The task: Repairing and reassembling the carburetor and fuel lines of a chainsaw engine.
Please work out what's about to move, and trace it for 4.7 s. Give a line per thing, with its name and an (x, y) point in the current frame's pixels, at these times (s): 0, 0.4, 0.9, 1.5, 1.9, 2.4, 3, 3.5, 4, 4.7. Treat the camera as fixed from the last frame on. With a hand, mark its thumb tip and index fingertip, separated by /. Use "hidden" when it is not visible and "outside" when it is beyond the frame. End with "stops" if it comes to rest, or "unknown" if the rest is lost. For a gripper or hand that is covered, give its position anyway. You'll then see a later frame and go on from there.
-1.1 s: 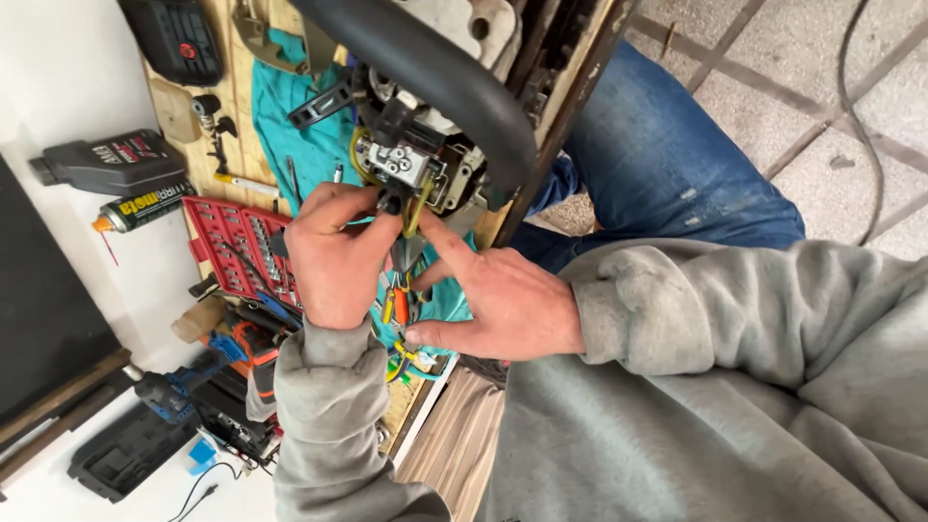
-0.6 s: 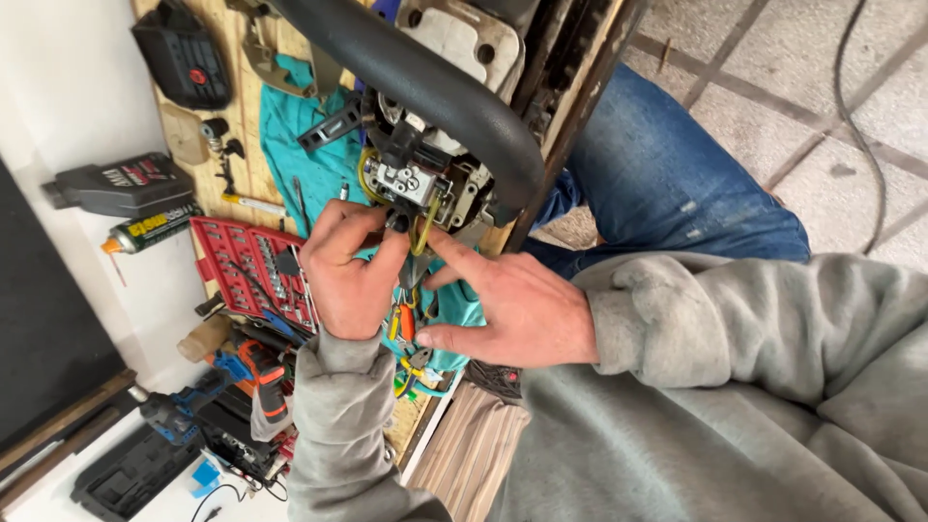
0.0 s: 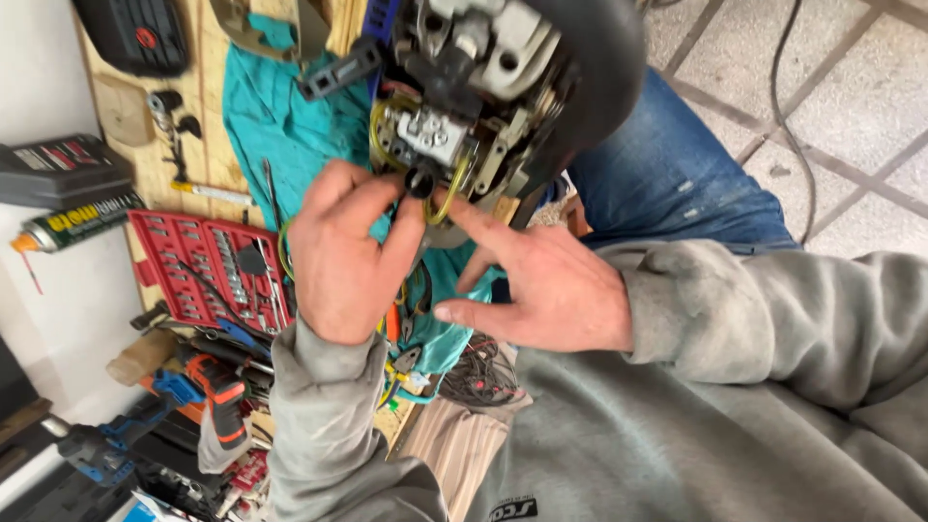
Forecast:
left hand: (412, 204)/(402, 188) (401, 195)/(398, 187) (401, 193)/(398, 184) (400, 195)/(393, 187) (399, 193)/(397, 188) (411, 192)/(404, 177) (411, 201)/(404, 191) (410, 200)/(403, 196) (413, 206)/(408, 189) (431, 219)/(409, 191)
right hand: (452, 320)/(451, 192) (440, 318)/(440, 194) (444, 311)/(435, 197) (452, 307)/(444, 201) (446, 308)/(438, 197) (441, 334)/(448, 196) (449, 353)/(449, 200) (451, 329)/(445, 190) (448, 314)/(450, 180) (503, 364)/(498, 293)

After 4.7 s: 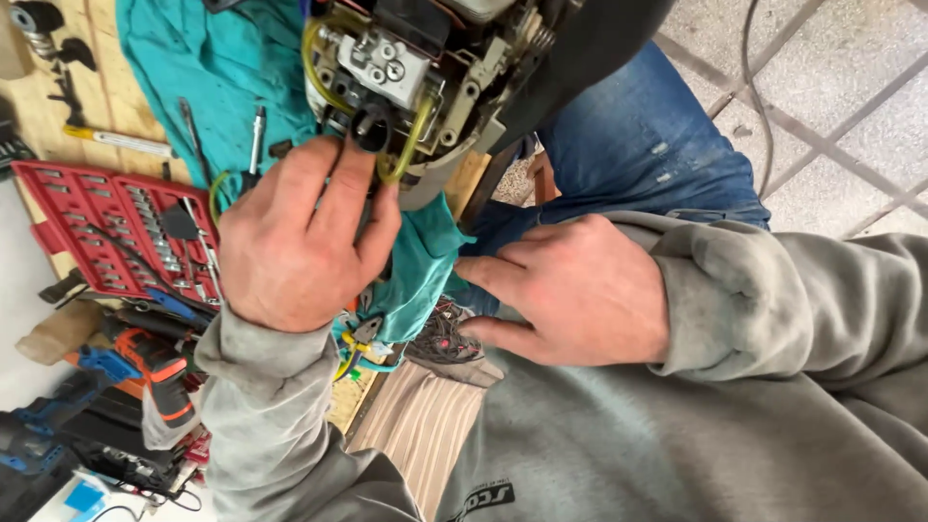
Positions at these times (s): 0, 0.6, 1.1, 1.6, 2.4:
right hand: (473, 337)/(466, 263) (454, 255)/(410, 178) (400, 323)/(379, 313) (346, 297)/(305, 300) (443, 362)/(422, 350)

